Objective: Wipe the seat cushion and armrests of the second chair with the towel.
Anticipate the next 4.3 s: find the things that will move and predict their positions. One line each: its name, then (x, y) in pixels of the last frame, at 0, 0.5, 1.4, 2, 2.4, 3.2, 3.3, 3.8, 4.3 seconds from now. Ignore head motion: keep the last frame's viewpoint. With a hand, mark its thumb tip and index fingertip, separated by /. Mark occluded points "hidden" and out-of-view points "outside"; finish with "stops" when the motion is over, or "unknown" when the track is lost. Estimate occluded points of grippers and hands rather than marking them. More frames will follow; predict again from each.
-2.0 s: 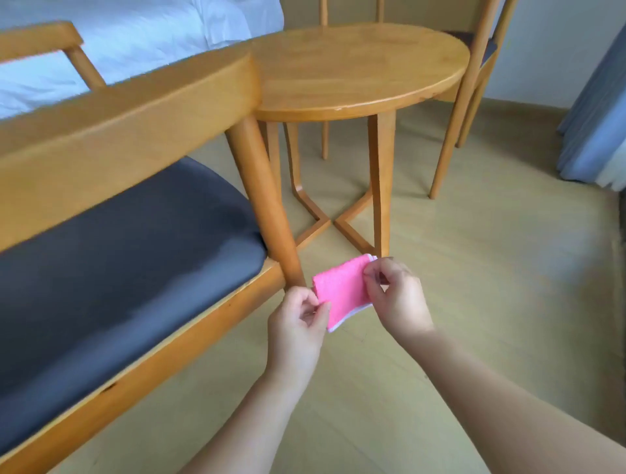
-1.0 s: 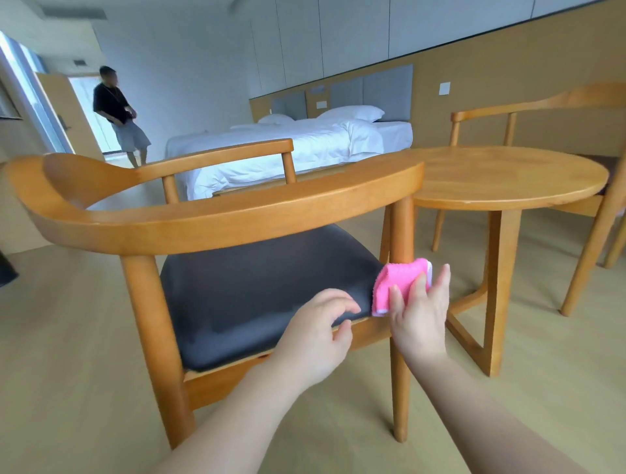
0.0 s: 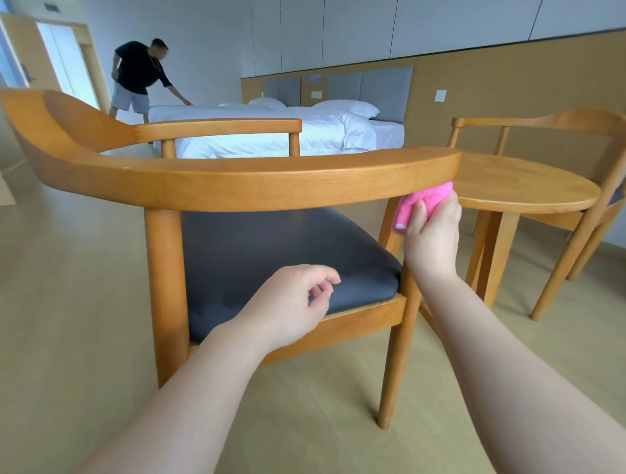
pink towel with white trim: (423, 203) (413, 289) (327, 331) (210, 366) (228, 361) (389, 316) (387, 313) (309, 337) (232, 367)
left hand: (322, 290)/(341, 279) (316, 308)/(332, 297) (184, 360)/(220, 372) (94, 385)/(69, 412) (154, 374)/(101, 395) (252, 364)/(217, 374) (250, 361)/(215, 371) (195, 374)/(156, 380) (111, 403)/(56, 424)
right hand: (423, 201)/(440, 191) (415, 290)/(411, 284) (306, 344)/(344, 324) (199, 409)/(206, 356) (234, 402)/(226, 353) (376, 327)/(405, 300) (374, 325)/(405, 300) (294, 353)/(317, 324) (208, 391)/(227, 349)

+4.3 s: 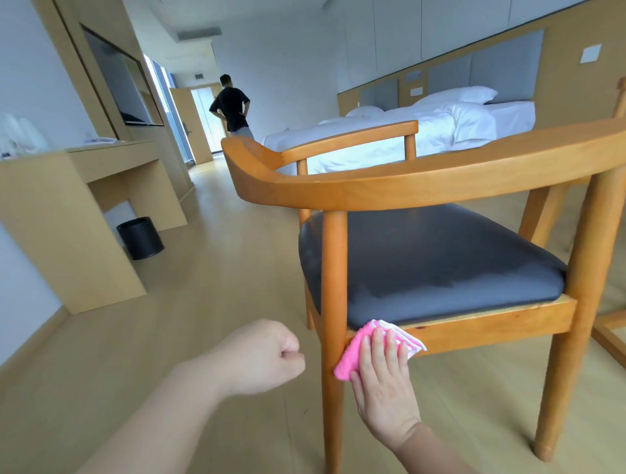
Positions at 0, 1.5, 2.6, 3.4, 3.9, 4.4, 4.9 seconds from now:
pink towel with white trim: (375, 345) (331, 239) (329, 243) (526, 297) outside outside outside
left hand: (297, 355)/(269, 362) (272, 327)/(247, 347) (274, 321)/(258, 344) (473, 321)/(442, 332) outside outside outside
right hand: (357, 363)/(368, 329) (324, 278)/(317, 245) (321, 276)/(319, 246) (531, 295)/(516, 278) outside outside outside

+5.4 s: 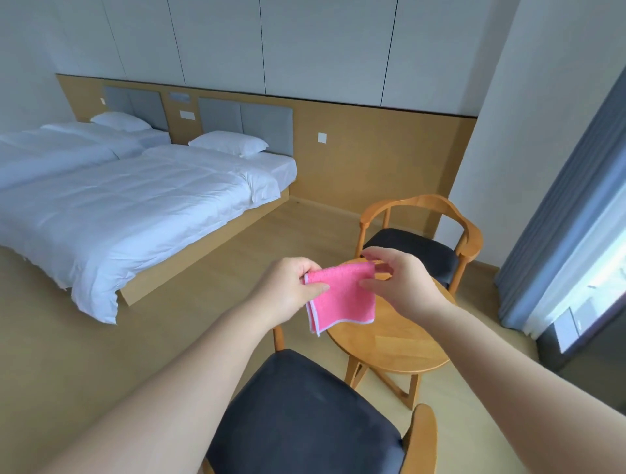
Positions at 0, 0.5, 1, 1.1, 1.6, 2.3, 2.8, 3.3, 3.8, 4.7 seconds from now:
pink towel with white trim: (340, 296) (230, 314) (158, 429) outside outside outside outside outside outside outside
left hand: (328, 286)/(328, 282) (216, 290)/(222, 285) (143, 386)/(150, 386) (118, 440)/(120, 430) outside outside outside outside outside outside
right hand: (361, 281)/(361, 248) (266, 298)/(261, 291) (214, 412)/(204, 411) (198, 472)/outside outside outside outside outside outside outside/(152, 470)

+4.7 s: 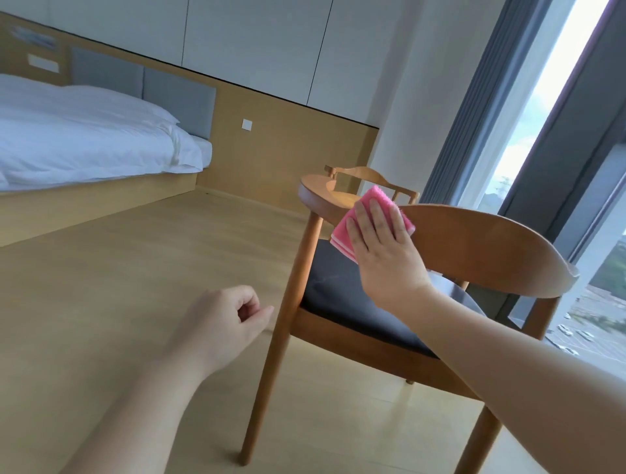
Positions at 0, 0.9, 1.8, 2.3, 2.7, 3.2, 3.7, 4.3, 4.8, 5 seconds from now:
pink towel with white trim: (372, 224) (306, 234) (286, 294) (303, 238) (286, 300) (297, 327) (326, 339) (468, 386) (476, 388) (450, 380)
left hand: (270, 306)/(244, 321) (229, 313)/(207, 330) (238, 322)/(217, 341) (242, 315)/(221, 335) (241, 323)/(220, 342) (261, 337)/(241, 354) (297, 354)/(276, 368) (407, 399)/(392, 410) (394, 401)/(379, 412) (376, 399)/(361, 409)
right hand: (364, 250)/(353, 209) (299, 250)/(290, 222) (287, 315)/(273, 287) (293, 255)/(289, 227) (284, 325)/(268, 293) (303, 352)/(283, 323) (331, 364)/(313, 333) (485, 425)/(460, 383) (486, 424)/(467, 382) (459, 415)/(442, 375)

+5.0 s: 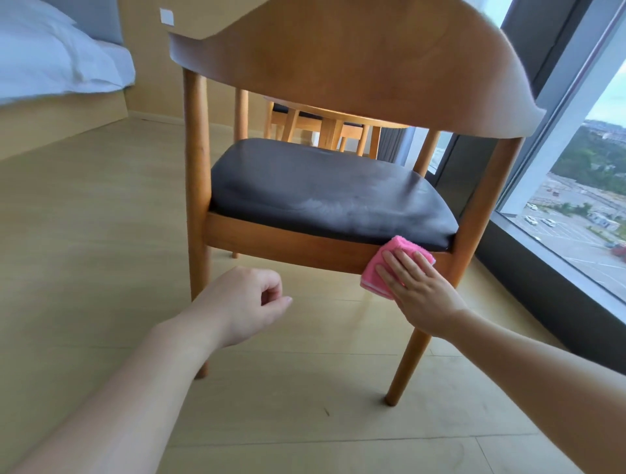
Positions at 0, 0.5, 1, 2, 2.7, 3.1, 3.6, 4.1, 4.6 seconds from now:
pink towel with white trim: (394, 266) (266, 243) (217, 233) outside hidden hidden outside outside outside
left hand: (292, 296)/(271, 310) (183, 293)/(161, 301) (132, 291)/(97, 308) outside unknown
right hand: (404, 299)/(384, 262) (273, 269)/(248, 239) (224, 260)/(198, 230) outside unknown

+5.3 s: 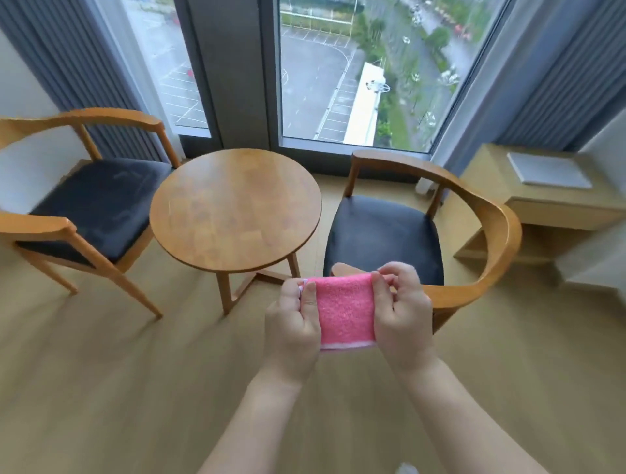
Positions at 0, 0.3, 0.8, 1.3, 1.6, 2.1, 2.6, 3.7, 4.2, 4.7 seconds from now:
pink towel with white trim: (343, 311) (347, 345) (350, 354) (385, 320) (425, 321) (422, 316) (355, 286) (329, 303) (333, 286) (331, 309)
left hand: (307, 283)/(317, 292) (325, 323)/(330, 331) (337, 339)/(340, 339) (376, 314)/(372, 307) (416, 319)/(409, 315) (389, 320)/(384, 321) (320, 335)/(318, 338) (307, 334)/(306, 337) (310, 332)/(308, 335) (313, 333)/(311, 336)
right hand: (378, 273)/(378, 274) (369, 323)/(369, 323) (360, 346)/(367, 347) (389, 316)/(403, 306) (431, 317)/(446, 309) (400, 315)/(419, 303) (345, 291)/(336, 283) (332, 312)/(319, 306) (329, 292)/(325, 284) (332, 317)/(321, 312)

